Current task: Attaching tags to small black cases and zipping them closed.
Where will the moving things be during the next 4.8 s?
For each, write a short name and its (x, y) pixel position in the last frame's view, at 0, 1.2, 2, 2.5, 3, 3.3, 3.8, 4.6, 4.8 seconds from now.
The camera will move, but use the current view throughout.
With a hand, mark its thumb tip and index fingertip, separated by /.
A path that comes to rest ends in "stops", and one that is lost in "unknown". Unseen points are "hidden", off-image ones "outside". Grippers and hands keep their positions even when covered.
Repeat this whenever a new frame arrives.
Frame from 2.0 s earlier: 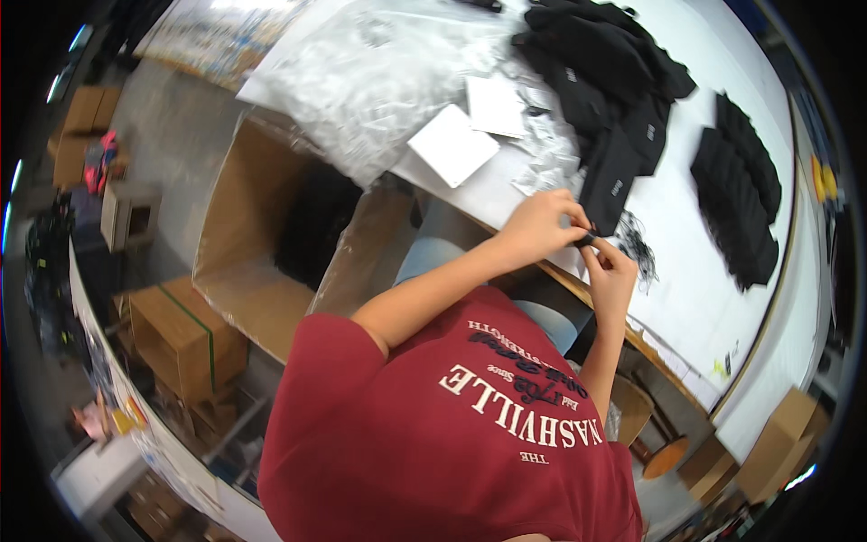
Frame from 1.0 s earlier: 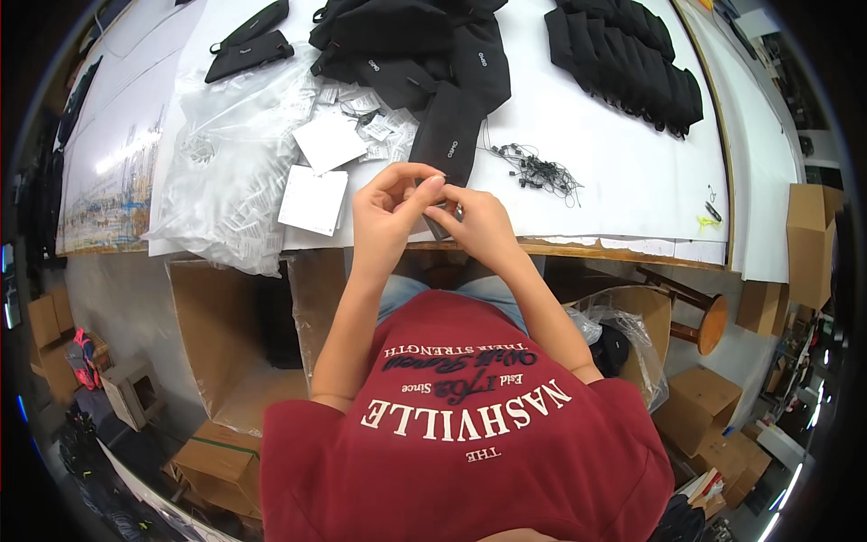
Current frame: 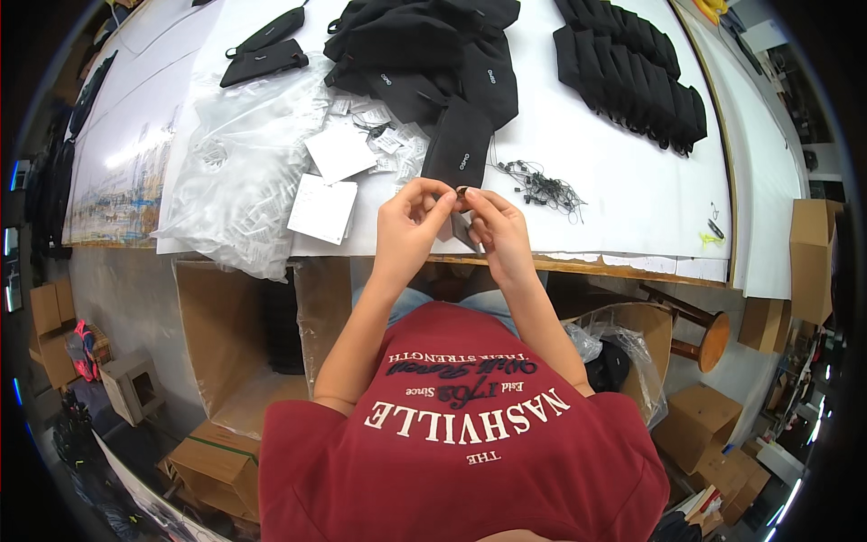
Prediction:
small black zip case: (458, 144) (446, 149) (460, 197) (464, 203) (469, 205) (470, 206) (471, 199) (479, 253) (472, 255)
black hang tag with string: (465, 232) (467, 224) (551, 259) (551, 259) (509, 258) (538, 261) (566, 269) (570, 190) (576, 186)
left hand: (452, 195)/(451, 196) (446, 199)/(471, 189) (448, 223)/(457, 208) (454, 219)/(461, 208) (454, 221)/(452, 199) (460, 216)/(452, 198) (459, 205)/(449, 193) (462, 263)/(456, 250) (452, 266)/(451, 249)
right hand: (471, 195)/(460, 195) (475, 205)/(474, 181) (491, 212)/(488, 201) (491, 211)/(489, 206) (499, 264)/(514, 238) (529, 279)/(537, 251) (558, 271)/(566, 262) (573, 190)/(556, 206) (581, 186)/(568, 206)

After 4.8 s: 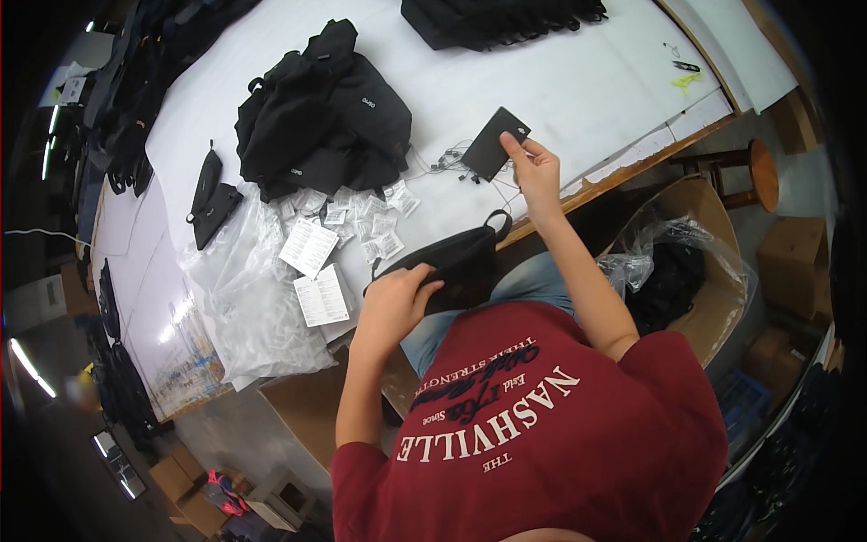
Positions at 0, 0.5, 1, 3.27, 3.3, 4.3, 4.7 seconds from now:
small black zip case: (447, 268) (421, 239) (404, 219) (365, 234) (365, 234) (379, 247) (388, 227)
black hang tag with string: (494, 144) (406, 223) hidden hidden hidden hidden hidden
left hand: (438, 286)/(429, 272) (432, 261)/(421, 249) (422, 232)/(413, 221) (383, 236)/(371, 216) (377, 233)/(367, 215) (376, 230)/(394, 217) (370, 233)/(381, 215)
right hand: (504, 137)/(507, 163) (429, 226)/(433, 215) (439, 227)/(447, 205) (431, 224)/(433, 210) (433, 215)/(436, 203) (450, 240)/(440, 239) (449, 271)/(428, 239)

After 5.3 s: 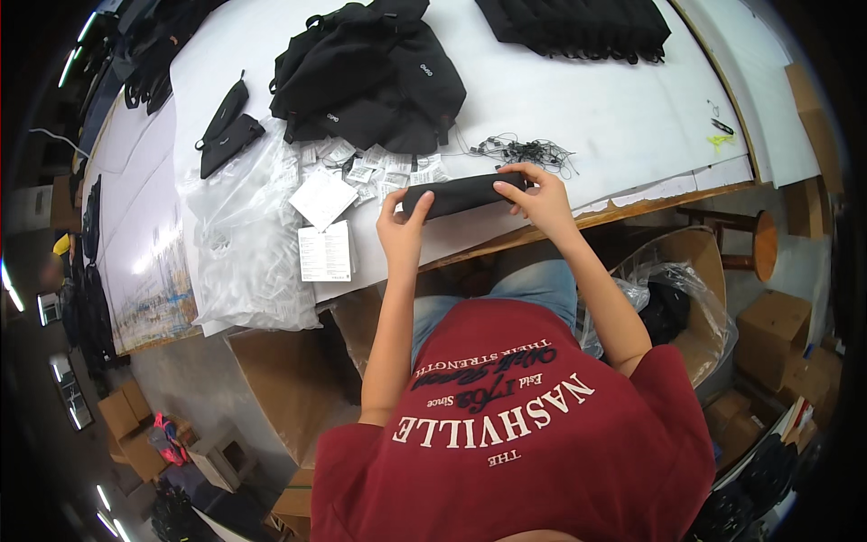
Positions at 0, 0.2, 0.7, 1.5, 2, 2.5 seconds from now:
small black zip case: (461, 194) (460, 193) (478, 193) (655, 26) (661, 22) (661, 22)
left hand: (430, 196)/(414, 190) (420, 192)/(412, 191) (421, 191)/(417, 184) (446, 237)/(440, 231) (454, 225)/(446, 216) (406, 192)/(404, 182)
right hand: (498, 187)/(502, 176) (493, 185)/(499, 171) (517, 182)/(517, 173) (669, 42)/(668, 49) (587, 113)/(589, 105) (505, 173)/(508, 167)

